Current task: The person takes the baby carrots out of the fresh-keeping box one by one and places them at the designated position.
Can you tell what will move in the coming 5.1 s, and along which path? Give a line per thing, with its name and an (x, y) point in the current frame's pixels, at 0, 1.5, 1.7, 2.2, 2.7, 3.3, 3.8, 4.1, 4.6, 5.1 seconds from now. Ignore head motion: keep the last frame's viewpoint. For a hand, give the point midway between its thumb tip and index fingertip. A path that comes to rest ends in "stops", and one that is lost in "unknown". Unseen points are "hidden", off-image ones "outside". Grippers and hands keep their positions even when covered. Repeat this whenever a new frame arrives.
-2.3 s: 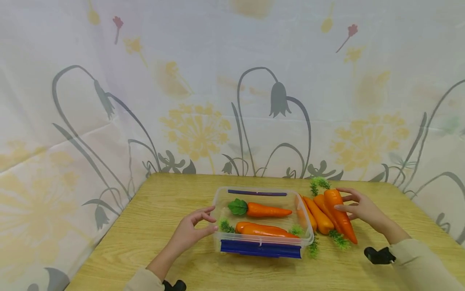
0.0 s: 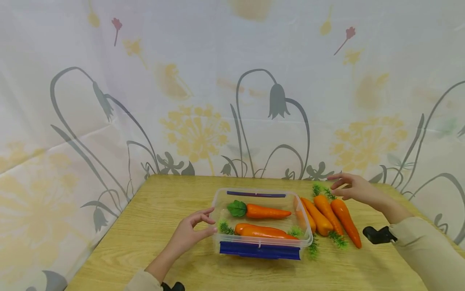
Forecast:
orange carrot with broad leaves: (265, 213) (265, 213) (265, 213) (261, 216) (260, 215) (264, 203) (276, 198) (288, 194) (308, 199) (323, 206)
right hand: (330, 184) (265, 198) (262, 206) (257, 214) (257, 215) (262, 203) (273, 196) (284, 193) (304, 195) (320, 200)

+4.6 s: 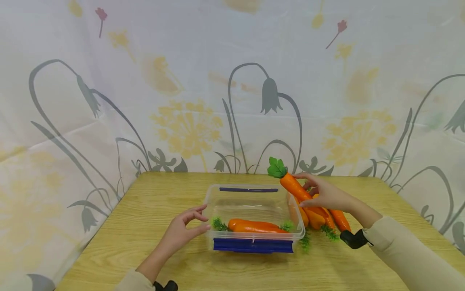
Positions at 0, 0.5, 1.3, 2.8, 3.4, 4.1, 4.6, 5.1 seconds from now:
orange carrot with broad leaves: (301, 194) (315, 201) (337, 207) (348, 218) stops
right hand: (297, 190) (312, 195) (336, 200) (348, 208) (333, 200) (309, 197) (289, 196) (272, 199)

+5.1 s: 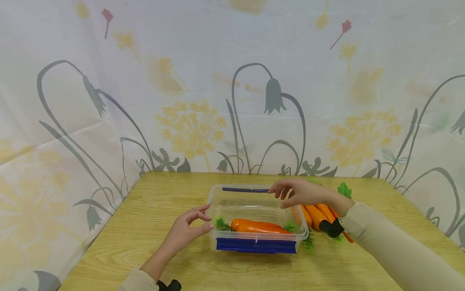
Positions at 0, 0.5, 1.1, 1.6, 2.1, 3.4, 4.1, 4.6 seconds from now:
large glossy orange carrot: (261, 228) (261, 228) (259, 228) (265, 225) (275, 217) (321, 217) (342, 217) (359, 215)
right hand: (275, 199) (257, 216) (251, 230) (256, 222) (264, 209) (310, 201) (336, 201) (352, 200)

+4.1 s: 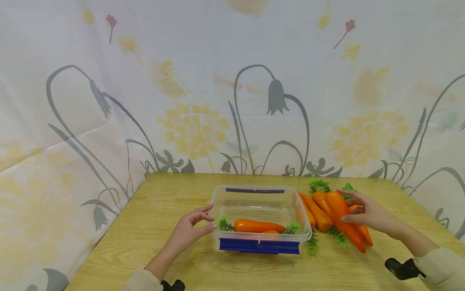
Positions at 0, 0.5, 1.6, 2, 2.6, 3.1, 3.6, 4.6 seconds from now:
large glossy orange carrot: (344, 218) (362, 217) (372, 220) (379, 222) stops
right hand: (340, 202) (357, 201) unknown

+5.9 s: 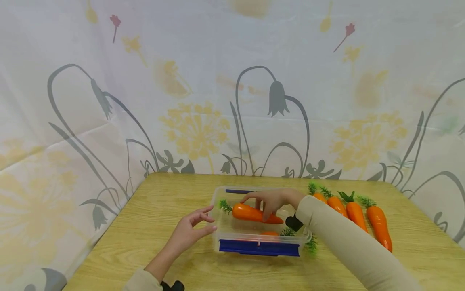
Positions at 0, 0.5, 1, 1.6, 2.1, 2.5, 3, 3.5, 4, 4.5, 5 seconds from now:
thick orange carrot with small leaf tuft: (255, 215) (264, 206) (283, 204) (302, 208) (321, 213) (340, 215) (364, 220) (388, 223) (398, 227) (393, 231) (392, 228)
right hand: (254, 211) (261, 202) (280, 198) (297, 200) (319, 202) (339, 205) (362, 208) (386, 212) (395, 217) (390, 222) (387, 217)

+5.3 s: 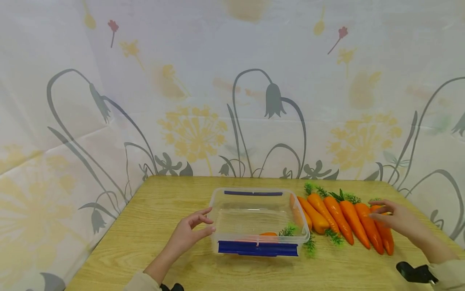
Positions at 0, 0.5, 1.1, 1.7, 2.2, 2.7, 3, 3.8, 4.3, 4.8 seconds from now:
tapered orange carrot with feathery leaves: (263, 237) (263, 237) (263, 237) (263, 237) (263, 237) (262, 237) (247, 215) (248, 202) (265, 199) (288, 198)
right hand: (368, 208) (344, 201) (315, 194) (281, 198) (260, 214) (260, 235) (255, 218) (258, 206) (274, 204) (297, 206)

